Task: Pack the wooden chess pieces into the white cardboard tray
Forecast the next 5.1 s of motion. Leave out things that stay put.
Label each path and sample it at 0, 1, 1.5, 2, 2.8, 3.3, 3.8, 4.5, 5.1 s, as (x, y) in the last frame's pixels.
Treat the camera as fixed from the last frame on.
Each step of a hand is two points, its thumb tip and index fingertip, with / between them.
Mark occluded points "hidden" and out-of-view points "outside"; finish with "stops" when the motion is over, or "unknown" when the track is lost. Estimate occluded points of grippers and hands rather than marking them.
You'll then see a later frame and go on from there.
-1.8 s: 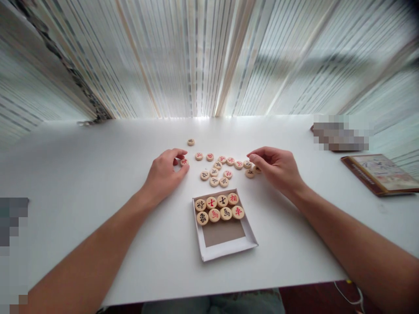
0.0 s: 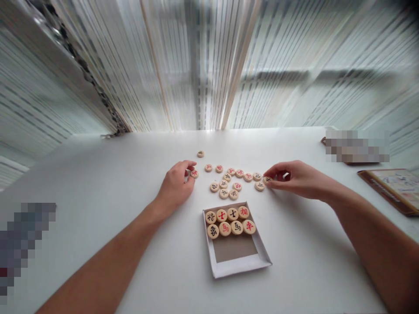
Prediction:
round wooden chess piece with black 車 character: (268, 181) (268, 173) (220, 182) (228, 187) (231, 185) (231, 187) (231, 188) (228, 188) (228, 186)
left hand: (189, 176)/(197, 166) (197, 173)/(199, 164) (228, 185)/(226, 180) (233, 193)/(233, 187) (234, 190)/(235, 180) (237, 197)/(237, 188) (236, 191)/(231, 183) (234, 194)/(230, 186) (234, 197)/(229, 182)
right hand: (264, 183)/(265, 180) (263, 174)/(265, 172) (223, 183)/(222, 178) (226, 200)/(233, 189) (231, 193)/(230, 181) (229, 198)/(232, 188) (226, 201)/(227, 183) (231, 192)/(224, 184) (231, 193)/(230, 180)

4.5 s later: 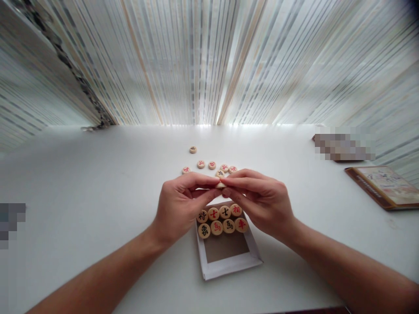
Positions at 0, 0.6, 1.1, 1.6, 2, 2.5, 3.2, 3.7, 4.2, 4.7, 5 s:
round wooden chess piece with black 車 character: (221, 186) (221, 184) (221, 186) (225, 189) (225, 192) (225, 191) (226, 192) (225, 190) (221, 188) (222, 185) (222, 190)
left hand: (227, 193)/(223, 184) (226, 195)/(221, 180) (228, 195)/(222, 183) (230, 202)/(229, 182) (231, 206)/(234, 188) (235, 207)/(231, 187) (235, 205)/(232, 188) (231, 204)/(228, 183) (224, 192)/(221, 186) (217, 187)/(220, 183) (222, 190)/(222, 186)
right hand: (224, 191)/(217, 182) (224, 191)/(223, 178) (218, 197)/(216, 191) (217, 204)/(219, 198) (220, 192)/(229, 208) (220, 198)/(229, 210) (228, 194)/(218, 198) (222, 193)/(222, 195) (219, 195)/(217, 187) (221, 196)/(219, 184) (221, 196)/(217, 187)

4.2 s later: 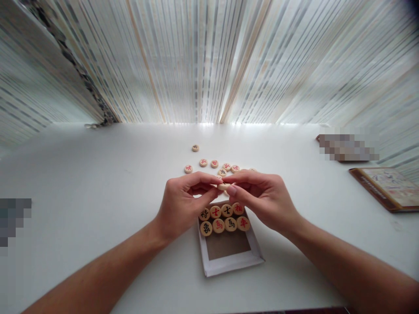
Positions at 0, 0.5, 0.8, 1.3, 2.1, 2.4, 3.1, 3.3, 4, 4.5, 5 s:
round wooden chess piece with black 車 character: (223, 187) (225, 183) (225, 188) (224, 211) (211, 248) (209, 245) stops
left hand: (227, 190)/(223, 184) (220, 185)/(222, 181) (225, 188)/(224, 185) (209, 173)/(211, 183) (209, 177)/(212, 186) (209, 176)/(212, 185) (198, 165)/(201, 172) (189, 158)/(192, 164) (194, 168)/(194, 172) (187, 161)/(189, 165) (190, 156)/(187, 147)
right hand: (222, 193)/(220, 185) (224, 194)/(221, 182) (224, 194)/(220, 185) (226, 215)/(225, 212) (214, 253)/(217, 261) (213, 248)/(213, 256) (251, 167)/(253, 174) (262, 154)/(261, 160) (246, 162)/(241, 162) stops

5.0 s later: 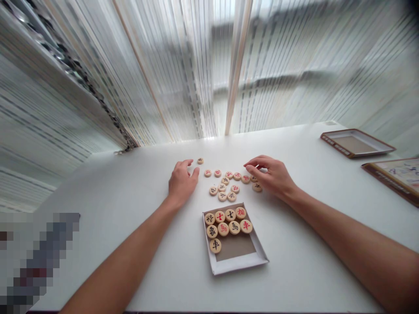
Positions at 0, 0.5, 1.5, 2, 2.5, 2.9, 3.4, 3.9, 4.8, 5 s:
round wooden chess piece with black 車 character: (200, 160) (199, 160) (225, 197) (226, 198) (225, 196) (226, 196) (227, 198) (228, 200) stops
left hand: (197, 168)/(194, 161) (202, 162)/(202, 161) (230, 198)/(231, 195) (232, 202)/(233, 196) (230, 200)/(230, 189) (233, 205)/(232, 189) (236, 215)/(241, 196) (232, 207)/(236, 191) (229, 210)/(236, 203) (228, 208)/(233, 201)
right hand: (248, 167)/(245, 169) (248, 167)/(245, 169) (225, 205)/(230, 202) (224, 205)/(228, 200) (228, 199)/(224, 194) (225, 210)/(226, 195) (224, 209)/(235, 212) (228, 204)/(218, 194) (229, 208)/(220, 209) (232, 206)/(216, 200)

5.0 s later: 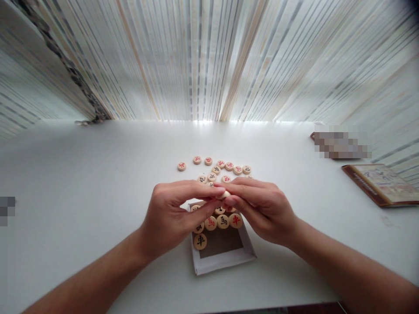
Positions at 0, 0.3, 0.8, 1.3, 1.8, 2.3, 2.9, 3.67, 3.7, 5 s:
round wooden chess piece with black 車 character: (225, 195) (223, 193) (221, 192) (221, 192) (224, 198) (226, 201) (228, 206) (222, 198) (220, 198) (220, 193)
left hand: (219, 203)/(228, 195) (216, 199)/(222, 192) (221, 199)/(220, 183) (226, 202)/(228, 189) (225, 209)/(230, 191) (224, 212)/(234, 201) (224, 213)/(234, 203) (226, 213)/(224, 193) (226, 212)/(224, 193) (224, 201)/(228, 190)
right hand: (226, 200)/(208, 192) (225, 198)/(215, 188) (221, 203)/(217, 183) (220, 197)/(216, 205) (217, 212)/(222, 211) (215, 213)/(228, 216) (216, 227)/(231, 215) (217, 219)/(221, 205) (218, 214)/(222, 205) (221, 202)/(221, 193)

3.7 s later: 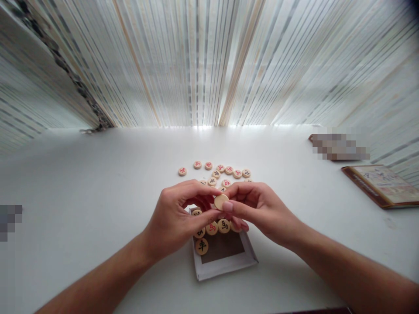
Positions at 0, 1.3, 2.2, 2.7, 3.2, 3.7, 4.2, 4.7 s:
round wooden chess piece with black 車 character: (221, 202) (221, 198) (221, 197) (219, 210) (207, 248) (204, 249) stops
left hand: (226, 216)/(224, 197) (223, 205)/(227, 194) (229, 204)/(227, 204) (205, 179)/(209, 190) (206, 183)/(210, 191) (206, 183)/(209, 193) (206, 183)/(209, 193) (183, 164)/(188, 172)
right hand: (217, 219)/(222, 209) (221, 206)/(221, 197) (220, 206)/(216, 196) (217, 218)/(216, 210) (207, 257)/(204, 247) (207, 257)/(206, 253) (206, 256)/(204, 255) (239, 175)/(237, 180)

